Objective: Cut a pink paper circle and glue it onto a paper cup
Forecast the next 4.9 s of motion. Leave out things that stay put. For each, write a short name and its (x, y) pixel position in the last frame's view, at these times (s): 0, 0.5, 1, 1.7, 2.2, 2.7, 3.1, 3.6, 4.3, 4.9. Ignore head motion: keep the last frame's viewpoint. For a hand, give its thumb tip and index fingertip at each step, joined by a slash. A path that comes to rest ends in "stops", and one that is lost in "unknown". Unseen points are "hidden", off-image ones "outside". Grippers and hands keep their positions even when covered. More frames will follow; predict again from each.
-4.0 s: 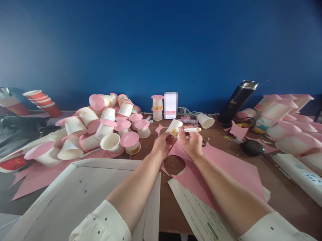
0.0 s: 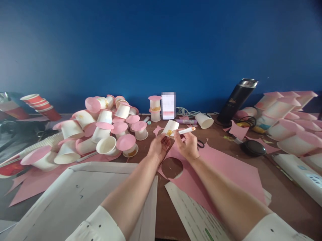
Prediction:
white paper cup with yellow drawing: (171, 129) (171, 129) (169, 128) (180, 125) (173, 126) stops
left hand: (165, 134)/(165, 134) (166, 134)/(166, 134) (163, 133)/(163, 133) (177, 134)/(178, 131) (172, 134)/(171, 134) (170, 133)/(170, 134) (171, 133)/(170, 134) (171, 133)/(171, 134) (171, 133)/(171, 134) (175, 135)/(174, 138)
right hand: (175, 131)/(174, 132) (175, 131)/(173, 131) (181, 127)/(180, 125) (184, 124)/(183, 124) (185, 125)/(185, 122) (177, 131)/(175, 131) (177, 131)/(174, 132) (178, 130)/(175, 129) stops

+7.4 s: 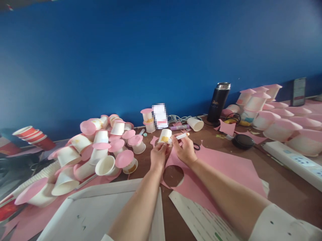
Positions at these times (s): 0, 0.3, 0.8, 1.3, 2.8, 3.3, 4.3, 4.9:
white paper cup with yellow drawing: (165, 137) (166, 137) (165, 136) (165, 137) (173, 132) (174, 131) (161, 141) (161, 141)
left hand: (167, 143)/(169, 145) (167, 142)/(169, 146) (167, 143)/(169, 146) (168, 144)/(171, 147) (168, 140)/(171, 142) (164, 139)/(168, 141) (158, 139)/(157, 137) (157, 140)/(156, 137)
right hand: (172, 137)/(171, 138) (172, 137)/(170, 138) (172, 137)/(170, 138) (171, 139)/(169, 139) (172, 134)/(177, 130) (172, 135)/(178, 130) (176, 133)/(174, 128) (171, 139)/(168, 136)

